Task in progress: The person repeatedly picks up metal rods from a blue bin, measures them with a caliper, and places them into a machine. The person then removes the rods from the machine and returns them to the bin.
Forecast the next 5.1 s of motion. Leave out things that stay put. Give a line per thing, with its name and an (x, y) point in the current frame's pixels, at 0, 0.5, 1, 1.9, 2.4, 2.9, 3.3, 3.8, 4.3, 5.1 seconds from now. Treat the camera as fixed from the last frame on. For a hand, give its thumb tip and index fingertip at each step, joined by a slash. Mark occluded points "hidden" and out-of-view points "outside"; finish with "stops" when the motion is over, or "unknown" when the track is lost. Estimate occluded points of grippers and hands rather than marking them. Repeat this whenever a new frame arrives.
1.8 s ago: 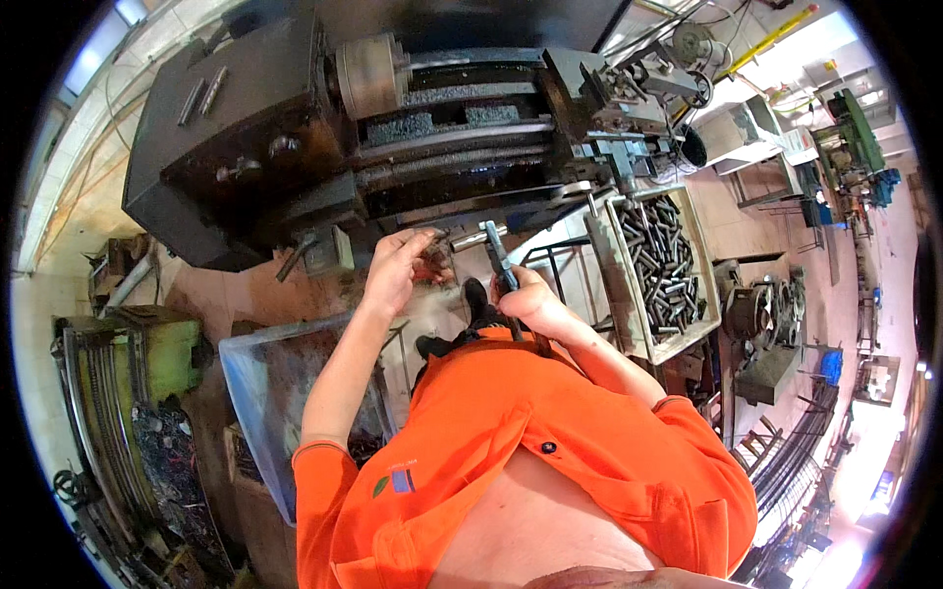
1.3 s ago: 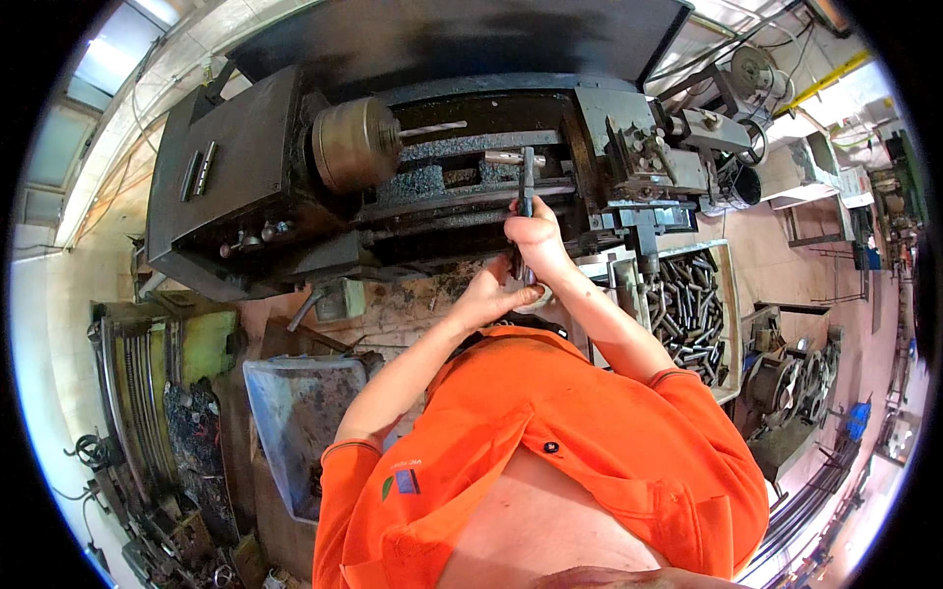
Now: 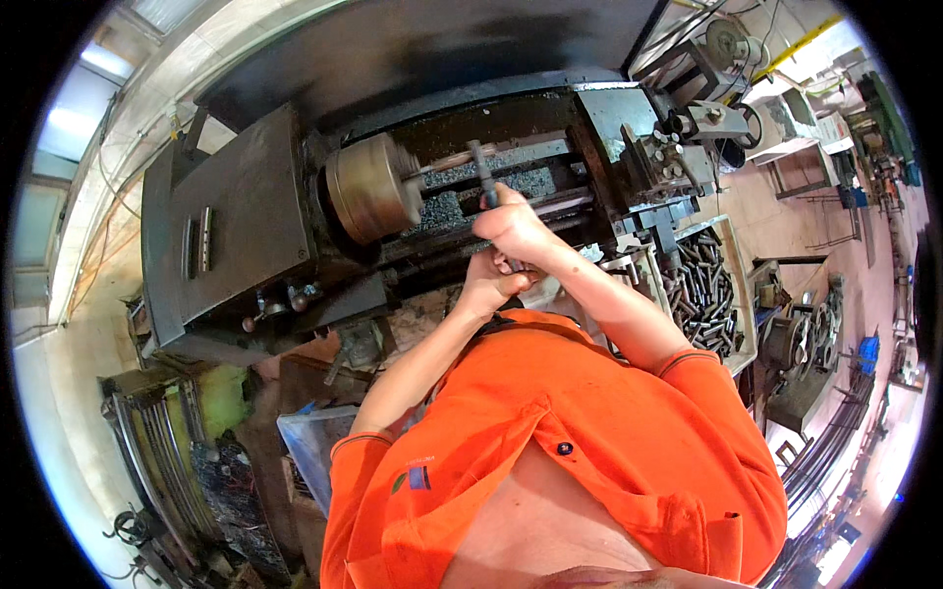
long-handled metal pliers: (491, 196) (477, 201) (500, 196) (505, 193) (503, 188) (484, 194) (515, 188) (650, 310) (676, 336) (568, 344)
short hollow metal rod: (463, 158) (449, 163) (473, 156) (480, 154) (478, 152) (456, 159) (494, 149) (685, 286) hidden hidden
left hand: (535, 278)/(529, 262) (525, 285)/(517, 263) (538, 283)/(530, 263) (544, 274)/(531, 266) (538, 270)/(526, 265) (531, 273)/(515, 267) (553, 271)/(537, 264) (606, 368)/(609, 307) (570, 351)/(552, 352) (379, 501)/(373, 498)
right hand: (485, 220)/(490, 211) (477, 224)/(477, 213) (490, 218)/(494, 211) (490, 217)/(496, 211) (490, 212)/(490, 209) (475, 215)/(481, 212) (503, 208)/(507, 209) (635, 316)/(639, 289) (688, 319)/(668, 320) (586, 337)/(562, 342)

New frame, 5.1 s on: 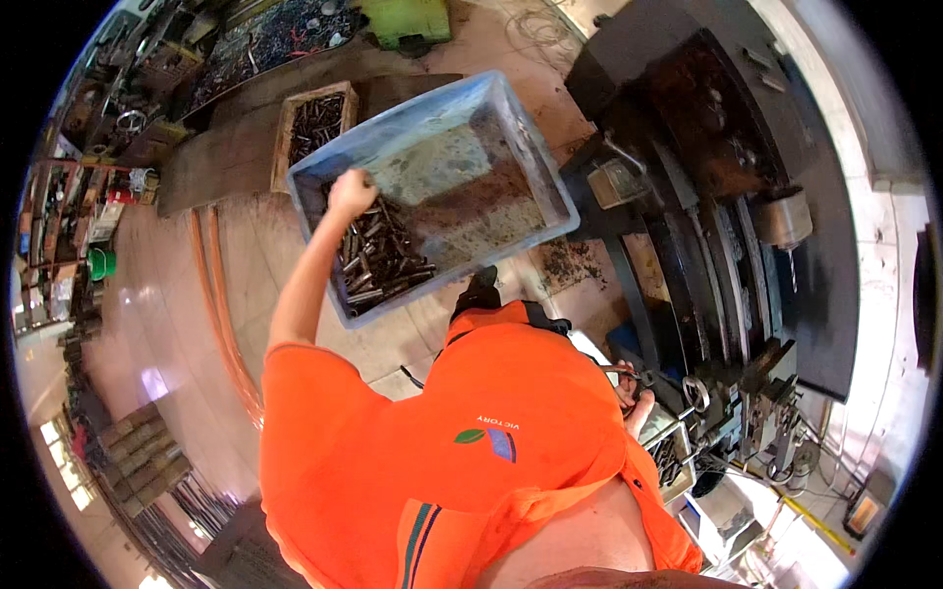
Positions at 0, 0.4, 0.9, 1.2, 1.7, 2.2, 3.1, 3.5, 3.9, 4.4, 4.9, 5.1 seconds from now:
long-handled metal pliers: (631, 374) (626, 358) (634, 352) (646, 319) (642, 332) (654, 355) (762, 329) (770, 311) (761, 281) (763, 297) stops
short hollow metal rod: hidden hidden hidden (504, 184) (656, 293) (675, 323) (783, 311) (787, 291) (778, 258) (779, 278) stops
left hand: (385, 195)/(383, 187) (344, 199)/(340, 192) (335, 182)/(325, 182) (474, 178)/(484, 180) (649, 275)/(647, 285) (672, 296)/(662, 300) (731, 366)/(729, 353) (748, 356)/(739, 345) (733, 331)/(725, 319) (730, 335)/(726, 324) stops
right hand: (644, 389)/(630, 368) (642, 367)/(622, 348) (648, 358)/(632, 345) (635, 335)/(628, 311) (624, 357)/(627, 346) (636, 363)/(637, 360) (752, 325)/(750, 321) (756, 308)/(755, 308) (749, 285)/(750, 285) (750, 293)/(750, 291) (748, 284)/(742, 283) (751, 292)/(747, 292)

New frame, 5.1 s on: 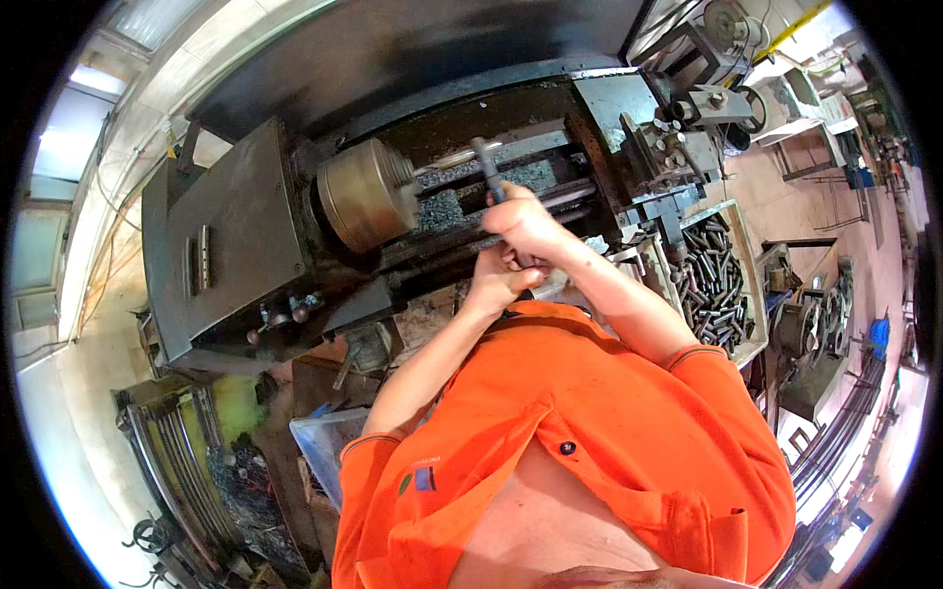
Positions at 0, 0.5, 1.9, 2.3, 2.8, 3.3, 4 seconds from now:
long-handled metal pliers: (497, 190) (478, 190) (501, 181) (604, 229) (689, 309) (706, 311) (553, 363)
short hollow metal rod: (469, 153) (447, 157) (473, 146) (608, 175) (726, 290) hidden hidden
left hand: (543, 274)/(536, 256) (535, 267)/(525, 261) (548, 260)/(540, 249) (588, 304)/(569, 247) (641, 363)/(642, 295) (584, 363)/(568, 341) (390, 509)/(385, 511)
right hand: (491, 217)/(493, 209) (477, 214)/(479, 210) (497, 201)/(498, 202) (586, 254)/(580, 211) (677, 307)/(671, 296) (721, 296)/(696, 291) (563, 351)/(542, 356)

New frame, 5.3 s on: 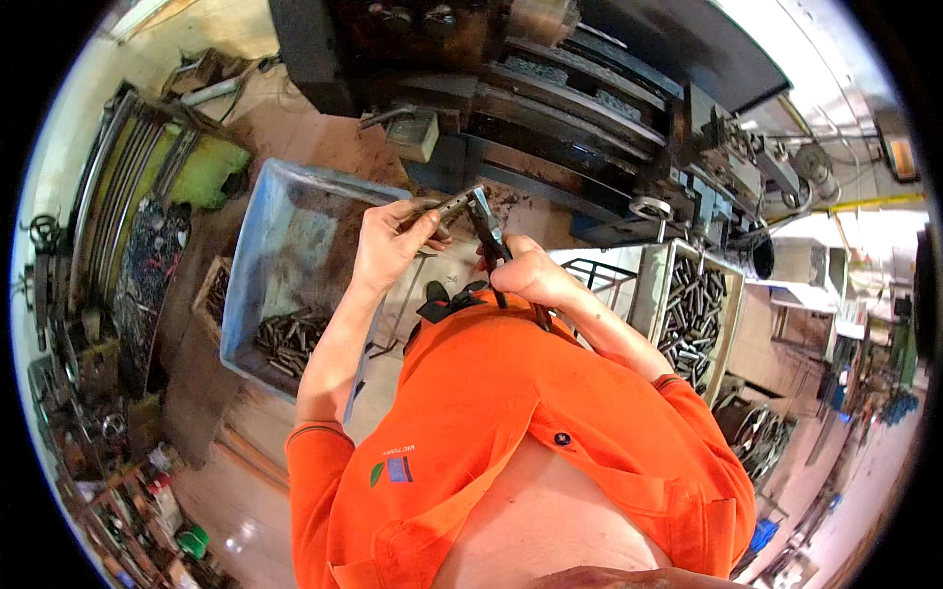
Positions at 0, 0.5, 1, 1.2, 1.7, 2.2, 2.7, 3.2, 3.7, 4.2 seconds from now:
long-handled metal pliers: (495, 247) (529, 243) (525, 246) (528, 242) (623, 173) (639, 110) (638, 95) (609, 77) (619, 88) (608, 85)
short hollow metal rod: (455, 203) (502, 201) (498, 204) (502, 203) (624, 133) (637, 74) (635, 62) (600, 46) (611, 56) (601, 54)
left hand: (438, 213)/(443, 214) (491, 203)/(494, 204) (492, 201)/(494, 208) (496, 200)/(500, 204) (562, 218)/(563, 193) (634, 172)/(632, 153) (641, 148)/(635, 141) (620, 137)/(613, 133) (616, 150)/(610, 144) (607, 149)/(607, 141)
right hand: (497, 274)/(488, 267) (520, 272)/(531, 269) (513, 266)/(517, 263) (516, 267)/(514, 262) (604, 181)/(604, 176) (629, 117)/(629, 111) (620, 102)/(622, 106) (595, 90)/(598, 90) (604, 97)/(607, 94) (595, 95)/(598, 93)

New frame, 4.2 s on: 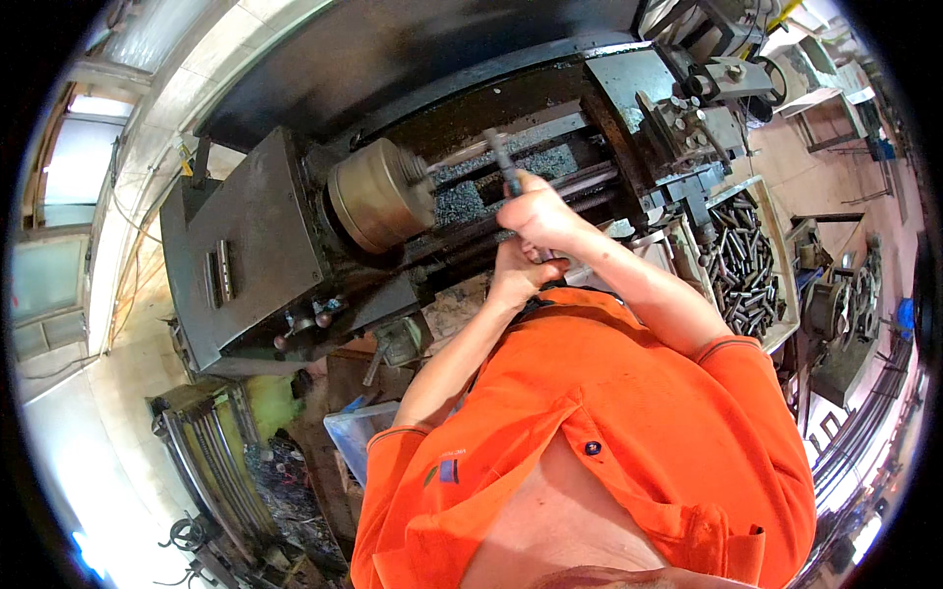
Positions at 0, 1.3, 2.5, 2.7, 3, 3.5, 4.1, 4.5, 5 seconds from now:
long-handled metal pliers: (511, 180) (493, 181) (525, 171) (555, 175) (644, 233) (691, 318) (672, 315) (590, 345) (577, 348)
short hollow metal rod: (474, 150) (452, 154) (488, 140) (524, 132) (665, 199) hidden hidden hidden hidden
left hand: (564, 265)/(557, 244) (553, 261)/(546, 248) (582, 251)/(571, 238) (596, 264)/(579, 245) (617, 300)/(597, 236) (651, 348)/(650, 305) (581, 369)/(562, 358) (426, 489)/(420, 492) (424, 485)/(420, 485)
right hand: (509, 209)/(509, 195) (493, 207)/(495, 201) (521, 192)/(521, 190) (551, 197)/(545, 189) (628, 257)/(623, 218) (692, 312)/(685, 305) (687, 305)/(662, 312) (603, 324)/(581, 339) (586, 333)/(568, 347)

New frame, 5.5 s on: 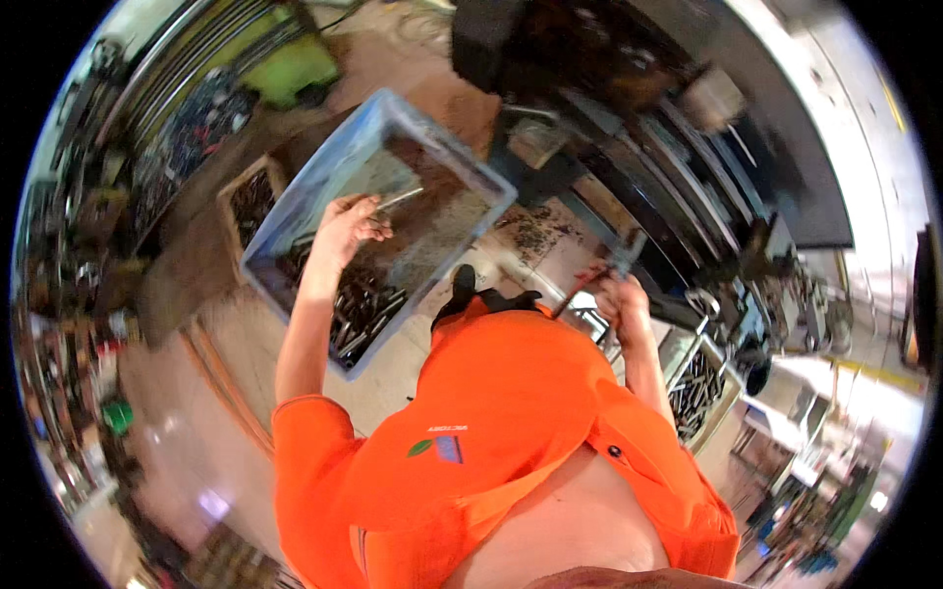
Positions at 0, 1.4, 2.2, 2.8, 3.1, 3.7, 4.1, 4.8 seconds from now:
long-handled metal pliers: (611, 272) (666, 290) (745, 214) (727, 179) (734, 189) (729, 189) (725, 188) (730, 181)
short hollow metal rod: (396, 199) (692, 251) (754, 186) (733, 148) (741, 162) (733, 159) (730, 157) (736, 152)
left hand: (374, 200)/(381, 199) (626, 309)/(627, 287) (731, 264)/(723, 251) (721, 230)/(705, 225) (719, 235)/(711, 227) (703, 242)/(703, 233) (701, 246)/(700, 236) (719, 232)/(705, 228)
right hand: (610, 282)/(596, 270) (655, 285)/(651, 283) (730, 215)/(726, 210) (710, 182)/(711, 185) (714, 188)/(717, 189) (716, 190)/(714, 193) (713, 190)/(714, 191) (710, 181)/(709, 184)

